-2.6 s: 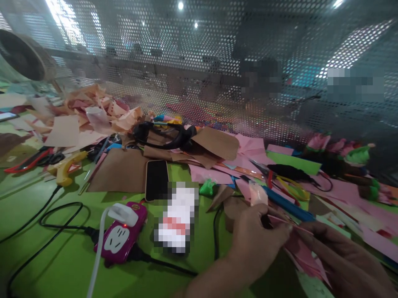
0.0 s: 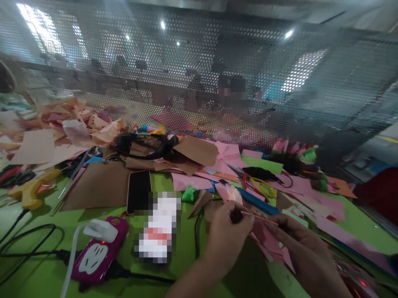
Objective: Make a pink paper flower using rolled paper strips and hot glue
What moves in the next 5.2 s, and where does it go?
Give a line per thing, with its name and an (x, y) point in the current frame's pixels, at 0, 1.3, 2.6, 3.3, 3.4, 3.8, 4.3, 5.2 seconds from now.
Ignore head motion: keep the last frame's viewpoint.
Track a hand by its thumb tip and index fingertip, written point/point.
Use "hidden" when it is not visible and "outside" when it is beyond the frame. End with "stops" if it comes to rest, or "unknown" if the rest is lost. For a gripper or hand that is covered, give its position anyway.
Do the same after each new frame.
small pink paper piece: (259, 218) (262, 222) (263, 226) (253, 221) (253, 223) (260, 226) stops
left hand: (251, 218)/(252, 217) (255, 217)/(250, 219) (258, 218)/(253, 218) (250, 217)/(238, 215) (251, 217)/(240, 216) (256, 221)/(246, 220) (261, 227)/(251, 226) (254, 221)/(246, 220)
right hand: (265, 223)/(266, 225) (269, 226)/(266, 227) (273, 228)/(269, 228) (272, 242)/(262, 220) (270, 245)/(263, 228) (278, 229)/(273, 221) (273, 228)/(272, 230) (275, 224)/(272, 227)

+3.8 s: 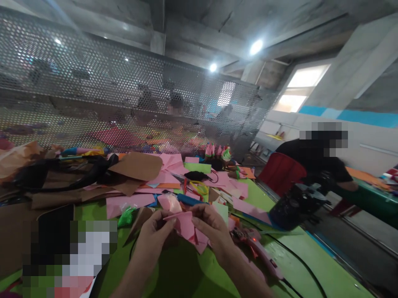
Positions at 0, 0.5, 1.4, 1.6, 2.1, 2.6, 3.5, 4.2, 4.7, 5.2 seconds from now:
left hand: (179, 218)/(175, 219) (183, 221)/(179, 223) (178, 218)/(175, 220) (178, 218)/(175, 220) (181, 219)/(178, 218) (183, 222)/(179, 221) (185, 225)/(182, 227) (186, 227)/(183, 230) (183, 224)/(181, 226) (179, 220)/(177, 222)
right hand: (193, 218)/(192, 212) (190, 219)/(193, 221) (193, 215)/(195, 218) (193, 215)/(195, 218) (191, 218)/(193, 220) (190, 221)/(191, 221) (188, 223)/(189, 225) (187, 227)/(189, 229) (187, 224)/(189, 224) (190, 222)/(191, 220)

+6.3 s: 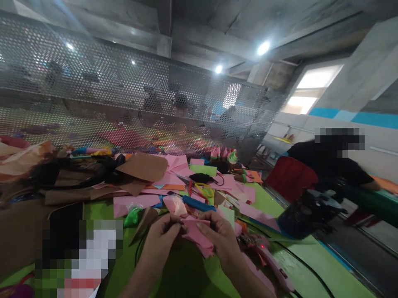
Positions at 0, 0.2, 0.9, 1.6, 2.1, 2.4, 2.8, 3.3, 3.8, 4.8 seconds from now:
left hand: (183, 224)/(183, 225) (184, 222)/(182, 225) (182, 223)/(182, 228) (177, 222)/(177, 226) (185, 223)/(185, 221) (187, 224)/(185, 226) (186, 223)/(185, 225) (187, 225)/(186, 226) (181, 221)/(178, 224) (187, 231)/(195, 236)
right hand: (196, 222)/(199, 222) (196, 221)/(199, 222) (195, 221)/(199, 221) (196, 220)/(199, 222) (195, 222)/(198, 223) (194, 224)/(196, 223) (194, 223)/(196, 224) (194, 224)/(195, 227) (191, 235)/(188, 218) (200, 217)/(203, 225)

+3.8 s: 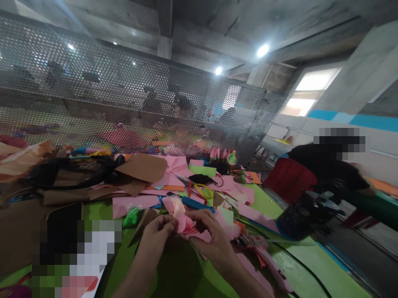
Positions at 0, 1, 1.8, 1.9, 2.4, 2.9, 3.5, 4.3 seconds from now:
small pink paper piece: (185, 223) (194, 225) stops
left hand: (180, 221)/(177, 225) (186, 232)/(194, 236) (186, 233)/(190, 239) (185, 233)/(189, 239) (184, 234)/(191, 238) (183, 233)/(188, 238) (182, 234)/(188, 239) (178, 234)/(186, 238)
right hand: (190, 236)/(187, 218) (199, 218)/(202, 225) (199, 219)/(202, 226) (199, 218)/(202, 226) (198, 218)/(202, 226) stops

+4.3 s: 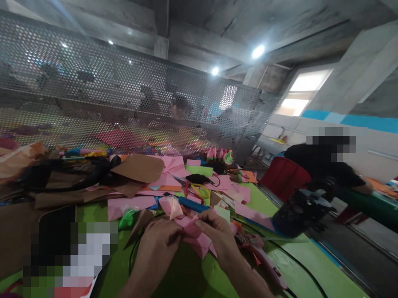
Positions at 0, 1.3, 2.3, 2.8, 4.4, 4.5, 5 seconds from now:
small pink paper piece: (190, 225) (191, 224) (186, 227) (184, 223) (185, 220) (183, 215) (176, 213)
rolled brown paper flower bud: hidden hidden hidden hidden (168, 212) (169, 212) (123, 198)
left hand: (175, 234)/(183, 238) (176, 233)/(185, 237) (179, 225)/(179, 226) (181, 228)/(184, 230) (161, 223)/(163, 212) (166, 221)/(164, 209) (137, 205)/(135, 196)
right hand: (195, 220)/(198, 223) (195, 218)/(196, 222) (194, 226)/(190, 221) (189, 221)/(191, 222) (192, 224)/(184, 217) (188, 218)/(180, 216) (157, 210)/(153, 213)

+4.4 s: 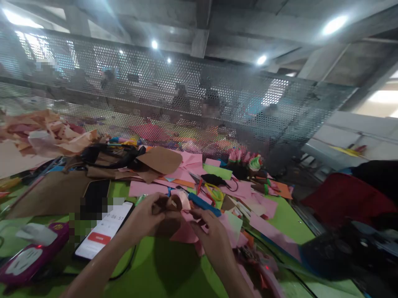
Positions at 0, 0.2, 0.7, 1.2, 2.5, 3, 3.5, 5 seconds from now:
small pink paper piece: (188, 215) (187, 210) (180, 206) (172, 201) hidden hidden hidden hidden
rolled brown paper flower bud: (174, 203) (173, 202) (138, 181) (160, 199) (167, 208) (166, 207) (169, 205) (170, 203)
left hand: (166, 211)/(170, 202) (168, 210)/(169, 198) (147, 190)/(147, 182) (169, 209)/(164, 204) (173, 221)/(168, 216) (173, 222)/(174, 207) (173, 215)/(176, 202) (177, 218)/(174, 206)
right hand: (195, 221)/(188, 212) (192, 214)/(184, 210) (167, 199)/(163, 201) (168, 203)/(171, 209) (164, 221)/(159, 213) (165, 219)/(161, 211) (177, 214)/(169, 214) (178, 214)/(169, 214)

